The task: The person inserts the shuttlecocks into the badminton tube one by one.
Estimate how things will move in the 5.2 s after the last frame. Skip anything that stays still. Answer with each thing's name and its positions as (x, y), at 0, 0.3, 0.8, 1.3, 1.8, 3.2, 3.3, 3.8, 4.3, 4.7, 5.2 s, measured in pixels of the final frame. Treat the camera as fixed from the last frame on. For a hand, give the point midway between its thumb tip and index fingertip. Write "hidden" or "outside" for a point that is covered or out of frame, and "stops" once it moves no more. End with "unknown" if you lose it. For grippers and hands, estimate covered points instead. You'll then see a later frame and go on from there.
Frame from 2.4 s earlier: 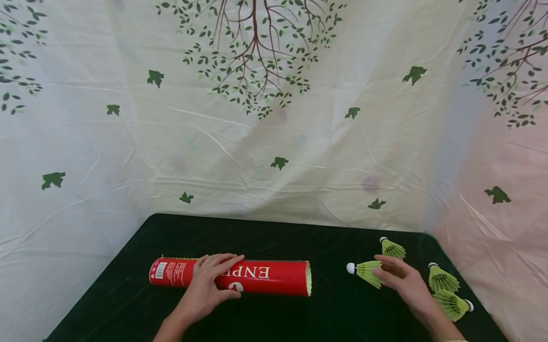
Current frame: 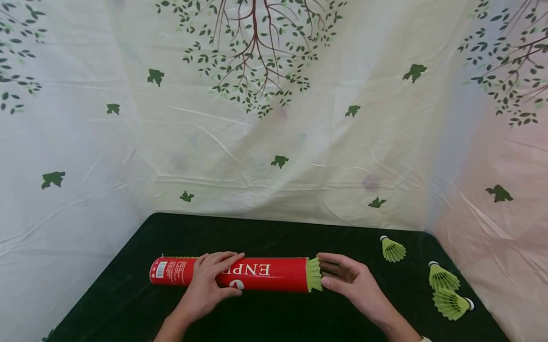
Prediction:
right hand: (323, 265) (321, 265) (311, 266) (311, 267) (312, 269) (309, 268) (309, 269) (311, 270) (348, 252) (387, 242) (392, 240)

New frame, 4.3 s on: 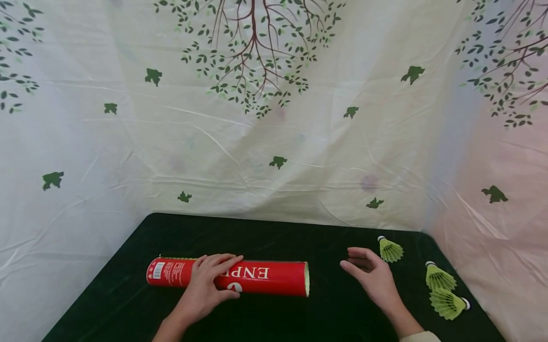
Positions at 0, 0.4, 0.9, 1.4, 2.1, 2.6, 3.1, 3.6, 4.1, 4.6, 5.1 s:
yellow shuttlecock: (389, 249) (389, 249) (388, 246) (390, 246) (392, 247) (384, 250) (381, 251) (379, 250) (378, 249) (375, 248) (371, 246)
right hand: (346, 253) (384, 242) (390, 241) (393, 245) (399, 245) (395, 248) (390, 245) (387, 247) (387, 246) (385, 245) (381, 245)

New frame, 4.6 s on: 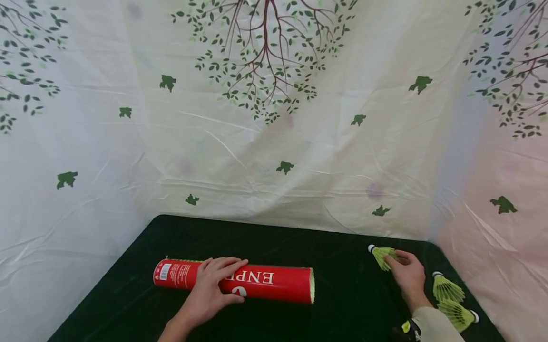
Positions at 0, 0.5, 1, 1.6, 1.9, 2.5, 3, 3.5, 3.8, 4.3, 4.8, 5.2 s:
yellow shuttlecock: (382, 255) (377, 253) (356, 256) (335, 271) (334, 277) (317, 283) (317, 281) (314, 283) stops
right hand: (392, 253) (388, 252) (369, 252) (348, 266) (346, 271) (326, 273) (324, 272) (318, 272) stops

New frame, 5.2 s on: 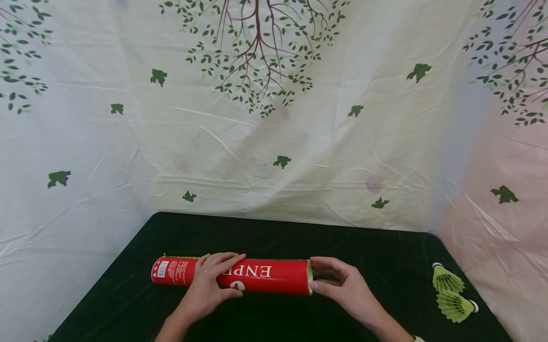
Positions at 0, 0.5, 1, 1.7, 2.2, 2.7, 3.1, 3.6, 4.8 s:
yellow shuttlecock: (446, 278) (446, 278) (446, 278) (446, 278) (446, 278) (446, 278) (449, 278) (453, 279) (377, 266)
right hand: (313, 270) (312, 269) (313, 273) (354, 271) (421, 266) (460, 265) (454, 273) (464, 277) (386, 260)

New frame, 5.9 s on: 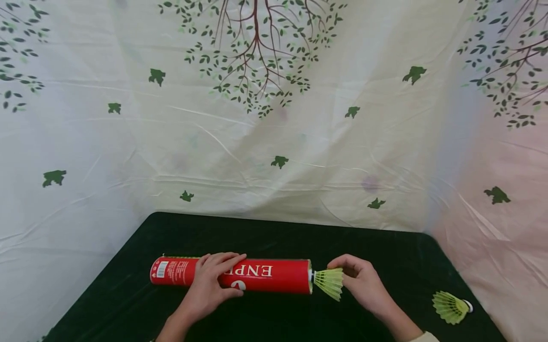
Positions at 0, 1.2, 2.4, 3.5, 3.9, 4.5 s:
yellow shuttlecock: (328, 281) (319, 284) (314, 280) stops
right hand: (332, 270) (325, 265) (321, 269) (313, 270) stops

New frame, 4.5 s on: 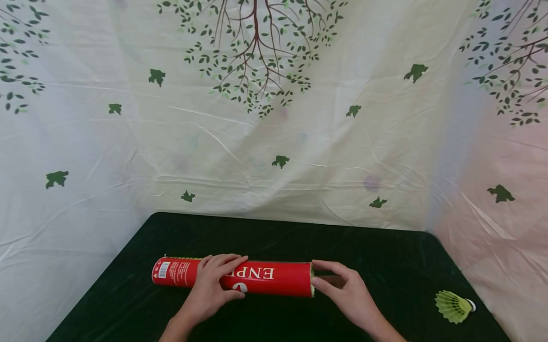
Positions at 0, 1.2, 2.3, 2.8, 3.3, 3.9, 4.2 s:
yellow shuttlecock: (455, 306) (455, 306) (455, 306) (456, 309) (458, 314) (457, 311) (442, 300)
right hand: (313, 269) (327, 270) (443, 288) (455, 295) (467, 308) (464, 301) (448, 288)

